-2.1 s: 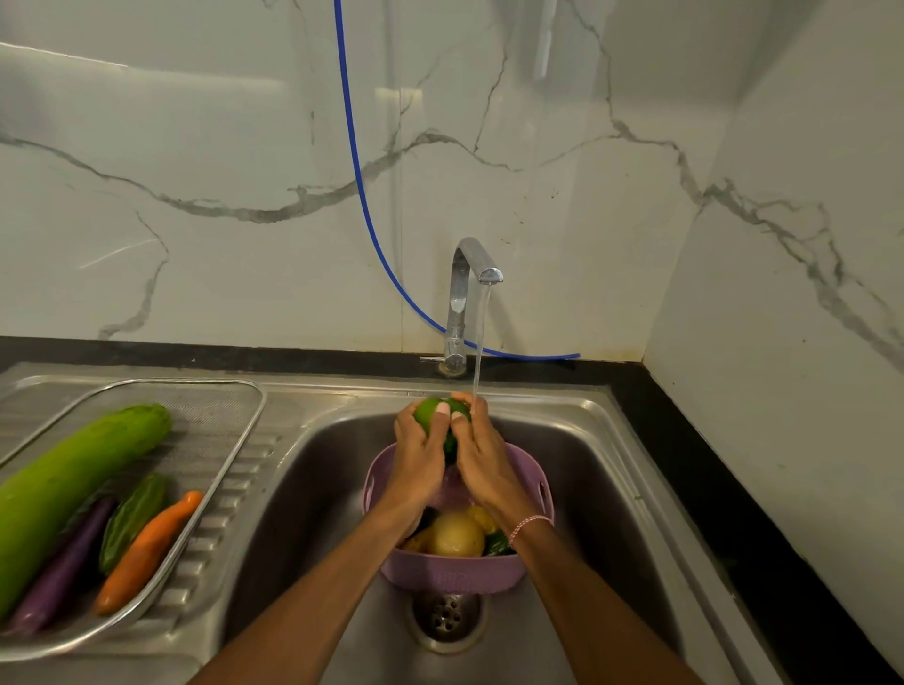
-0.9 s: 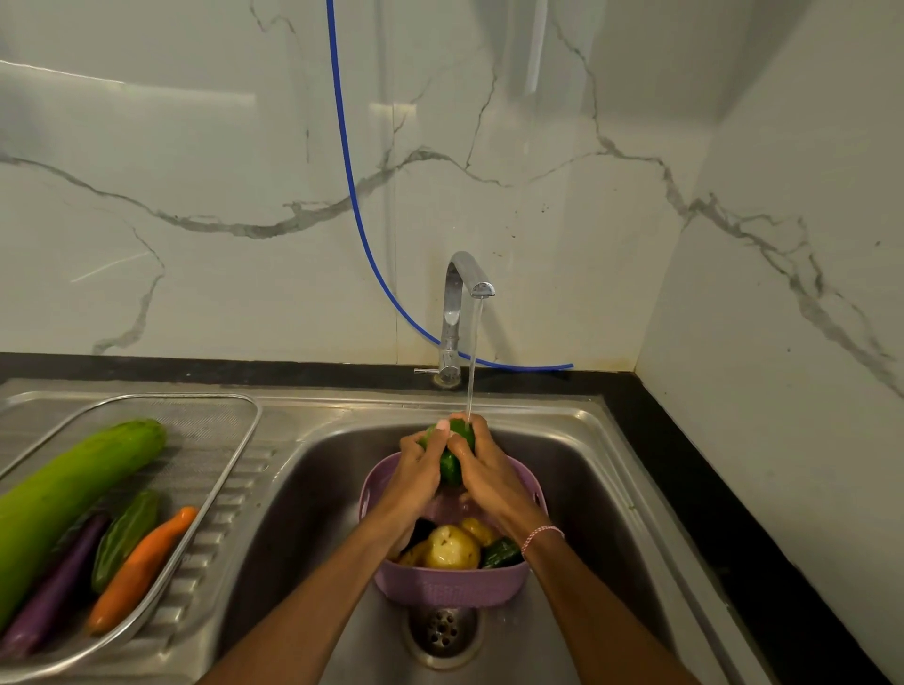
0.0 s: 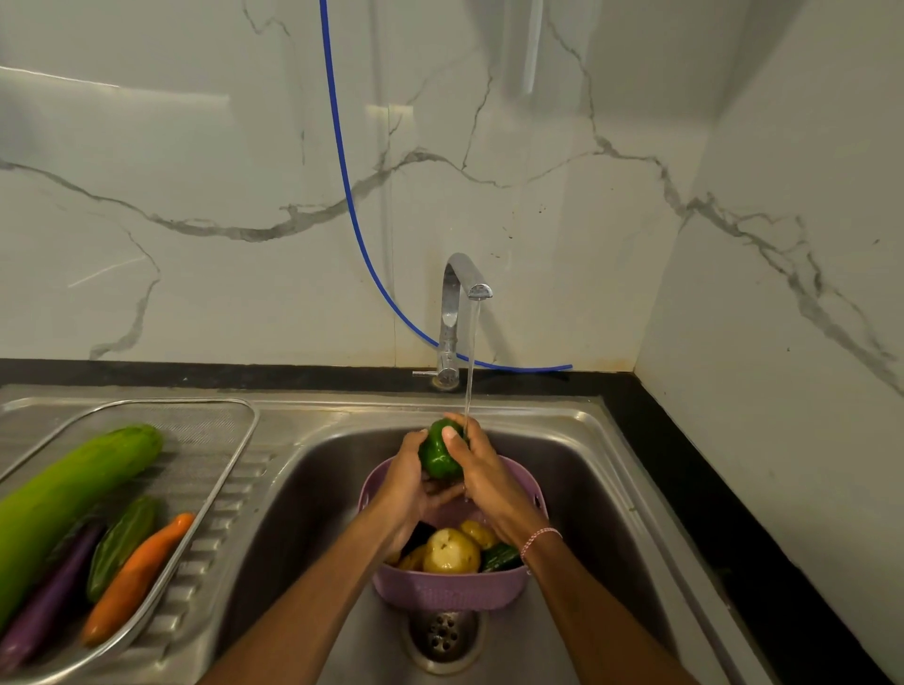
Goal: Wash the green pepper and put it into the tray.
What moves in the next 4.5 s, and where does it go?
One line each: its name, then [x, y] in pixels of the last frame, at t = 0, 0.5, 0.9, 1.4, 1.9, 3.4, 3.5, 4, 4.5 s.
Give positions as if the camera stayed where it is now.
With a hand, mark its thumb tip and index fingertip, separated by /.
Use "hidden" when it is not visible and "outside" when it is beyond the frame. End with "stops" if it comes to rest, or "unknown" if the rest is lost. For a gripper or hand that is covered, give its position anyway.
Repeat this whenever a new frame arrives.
green bell pepper: [442, 451] [449, 447] [453, 456] [421, 443] [445, 453] [452, 456] [437, 447] [465, 463] [445, 461]
left hand: [427, 431]/[452, 438] [440, 424]/[444, 414] [464, 441]/[446, 420] [416, 420]/[408, 411] [438, 427]/[432, 420] [439, 433]/[447, 430] [416, 426]/[430, 425] [454, 436]/[462, 427] [442, 428]/[448, 421]
right hand: [443, 427]/[442, 410] [453, 425]/[441, 410] [470, 416]/[450, 413] [433, 438]/[430, 401] [457, 422]/[446, 418] [461, 421]/[446, 418] [442, 429]/[434, 409] [483, 427]/[470, 426] [453, 421]/[449, 422]

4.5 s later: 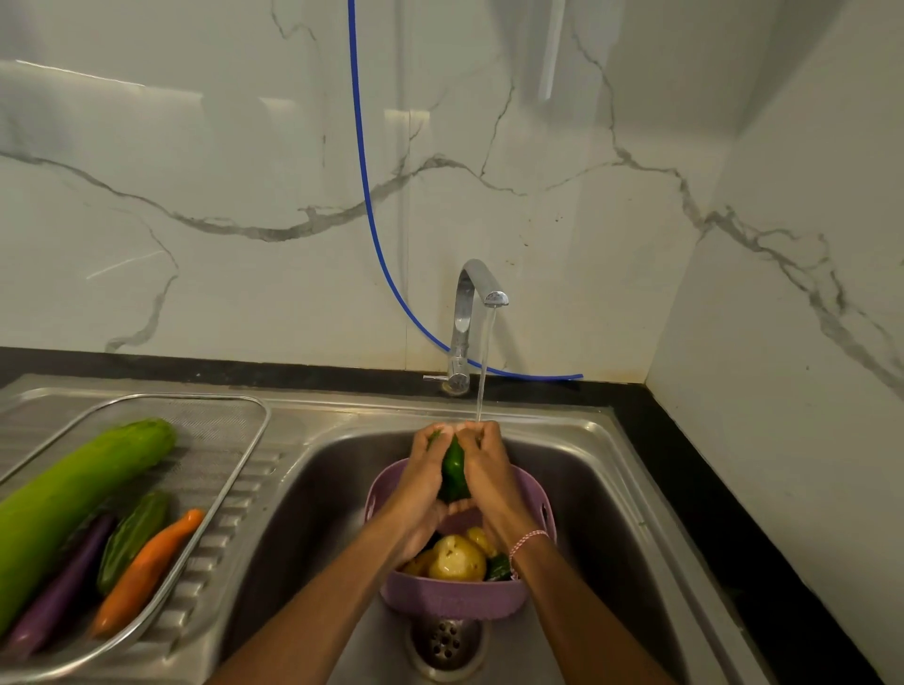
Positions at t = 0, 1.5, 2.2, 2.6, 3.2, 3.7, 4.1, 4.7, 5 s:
green bell pepper: [453, 468] [466, 467] [441, 453] [447, 459] [455, 454] [463, 458] stops
left hand: [452, 434]/[458, 427] [444, 441]/[454, 437] [416, 433]/[438, 435] [447, 422]/[456, 429] [430, 435]/[441, 422] [484, 469]/[459, 433] [486, 494]/[459, 416] stops
right hand: [463, 427]/[458, 428] [468, 433]/[460, 431] [439, 430]/[436, 415] [446, 425]/[437, 419] [475, 429]/[460, 427] [482, 420]/[470, 414] [459, 441]/[458, 422] [463, 453]/[454, 428] [469, 439]/[456, 429]

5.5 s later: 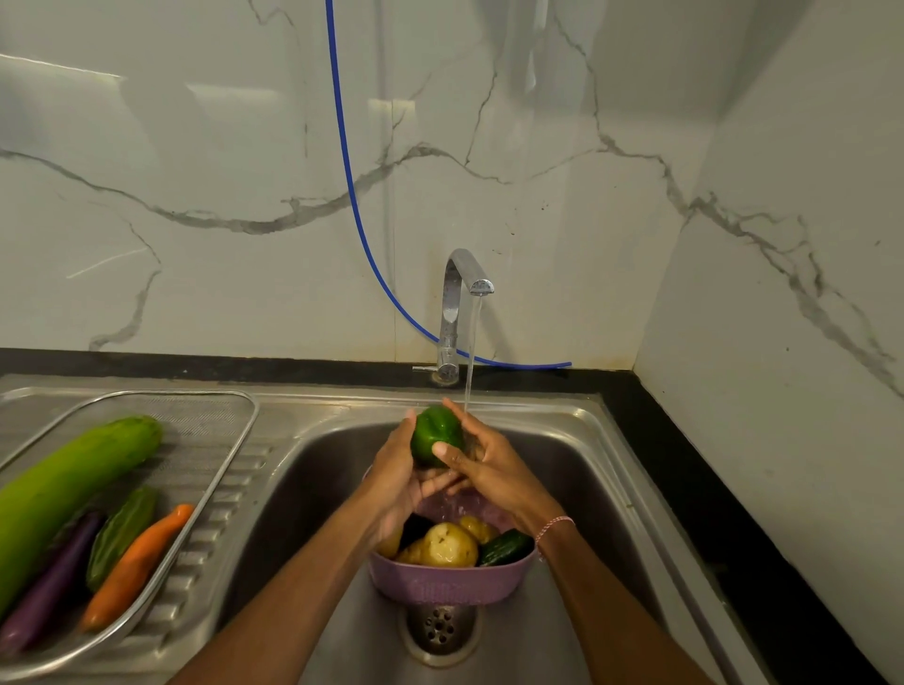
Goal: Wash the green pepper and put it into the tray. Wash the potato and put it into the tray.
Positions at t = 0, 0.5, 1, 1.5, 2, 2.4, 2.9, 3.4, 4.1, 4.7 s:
green bell pepper: [436, 436] [439, 444] [426, 448] [403, 452] [413, 435] [391, 441] [201, 386] [184, 459] stops
left hand: [416, 416]/[443, 425] [421, 423]/[448, 433] [454, 475]/[407, 417] [395, 492]/[413, 410] [392, 455]/[436, 418] [421, 484]/[389, 368] [212, 404]/[174, 352] [163, 468]/[158, 467] [409, 500]/[427, 498] [414, 500]/[428, 492]
right hand: [435, 445]/[446, 396] [438, 417]/[441, 412] [476, 456]/[466, 449] [479, 393]/[481, 400] [442, 392]/[434, 394] [400, 423]/[401, 393] [192, 360]/[211, 343] [168, 433]/[190, 425] [486, 499]/[472, 502] [489, 506]/[493, 520]

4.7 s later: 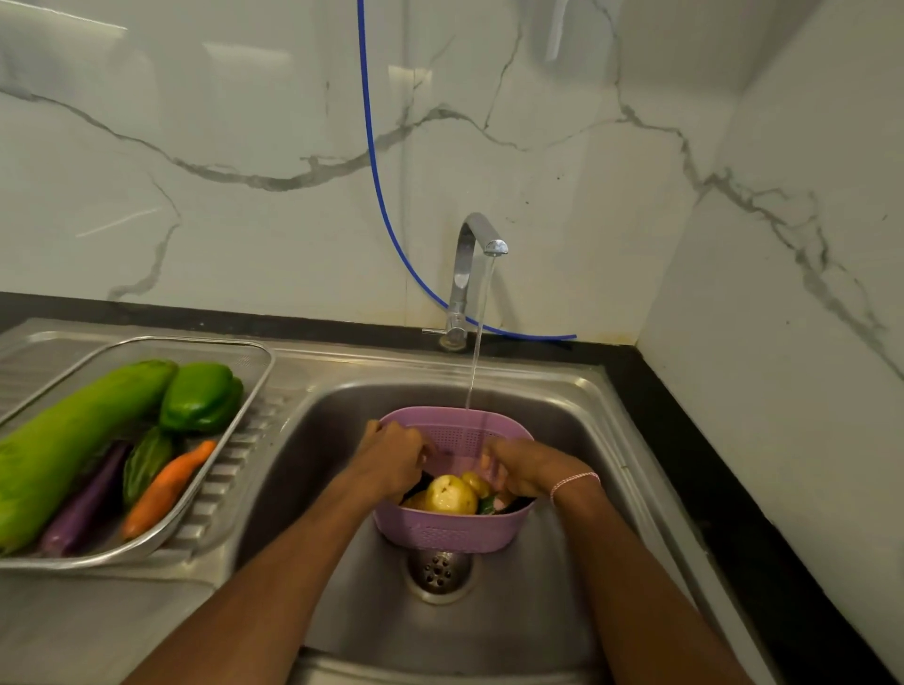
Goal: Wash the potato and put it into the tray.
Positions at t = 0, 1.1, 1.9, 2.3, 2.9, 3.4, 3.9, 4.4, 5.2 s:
long yellow potato: [477, 486] [456, 397] [462, 403] [461, 398] [468, 418] [457, 411] [443, 409] [461, 404] [454, 398]
left hand: [419, 455]/[432, 448] [459, 406]/[452, 382] [469, 419]/[454, 383] [448, 395]/[454, 384] [472, 413]/[483, 391] [458, 404]/[466, 397] [427, 382]/[448, 401] [467, 394]/[470, 374] [454, 382]/[453, 394]
right hand: [489, 463]/[493, 475] [464, 387]/[459, 371] [456, 390]/[463, 379] [459, 392]/[461, 376] [485, 380]/[472, 390] [475, 391]/[451, 386] [447, 398]/[436, 382] [480, 385]/[459, 397] [461, 381]/[452, 389]

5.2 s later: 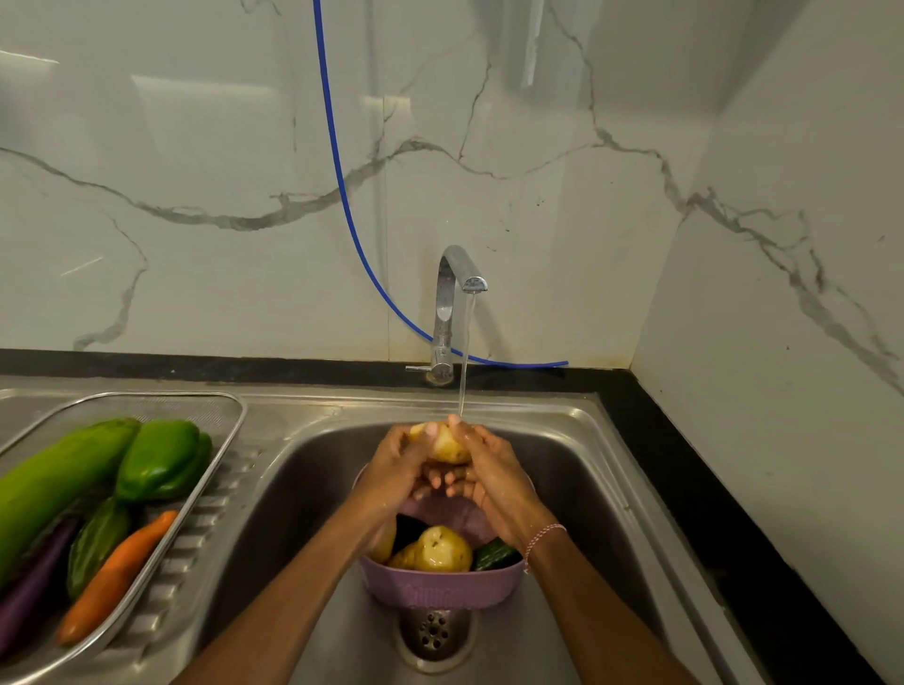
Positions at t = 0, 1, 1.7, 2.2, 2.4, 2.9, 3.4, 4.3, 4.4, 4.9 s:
long yellow potato: [441, 443] [448, 444] [440, 448] [435, 445] [445, 454] [435, 451] [447, 445] [442, 452] [436, 447] [464, 455]
left hand: [440, 426]/[441, 437] [444, 450]/[450, 420] [419, 423]/[440, 433] [422, 427]/[440, 437] [451, 442]/[455, 443] [418, 423]/[432, 437] [427, 428]/[439, 437] [411, 423]/[440, 446] [402, 419]/[431, 447] [468, 463]/[462, 434]
right hand: [448, 423]/[439, 431] [464, 426]/[447, 418] [435, 445]/[434, 424] [448, 431]/[437, 423] [461, 416]/[450, 431] [450, 429]/[436, 417] [436, 449]/[440, 416] [432, 441]/[432, 426] [422, 451]/[426, 420] [488, 419]/[470, 429]

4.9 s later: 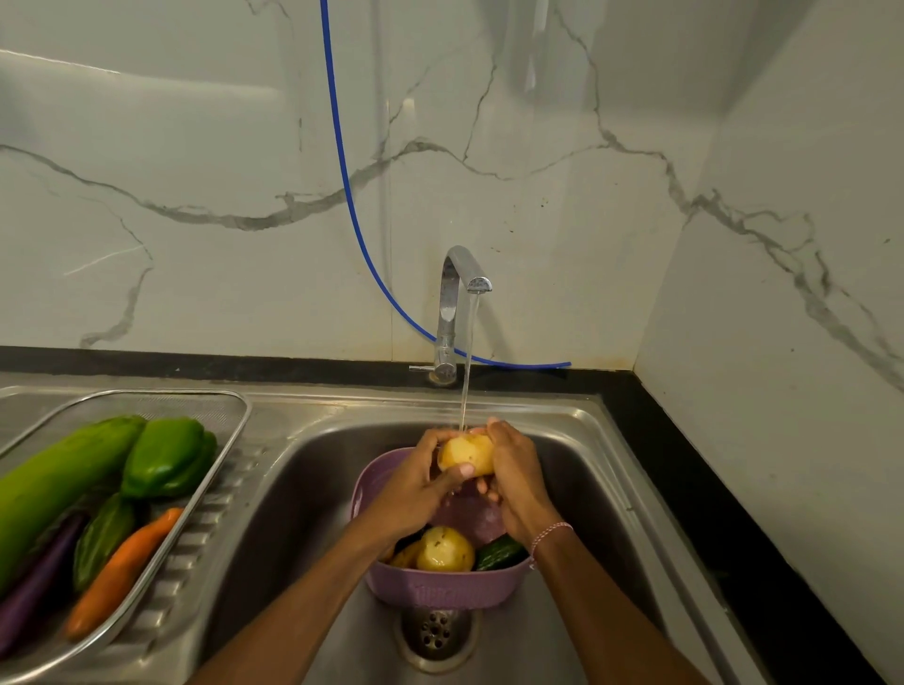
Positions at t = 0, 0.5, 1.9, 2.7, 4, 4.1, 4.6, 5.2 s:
long yellow potato: [466, 455] [455, 473] [241, 461] hidden [114, 568] stops
round yellow potato: [445, 551] [445, 551] [445, 551] [445, 551] [448, 464] [443, 460] [445, 457] [439, 448]
left hand: [471, 463]/[465, 434] [438, 445]/[439, 458] [228, 495]/[204, 439] [146, 517]/[174, 494] [444, 456]/[445, 431] [431, 447]/[441, 429] [440, 454]/[445, 421] [450, 449]/[434, 421]
right hand: [490, 419]/[473, 430] [448, 452]/[452, 457] [234, 451]/[243, 419] [341, 447]/[338, 448] [459, 442]/[443, 434] [447, 446]/[434, 430] [453, 440]/[439, 425] [457, 433]/[441, 425]

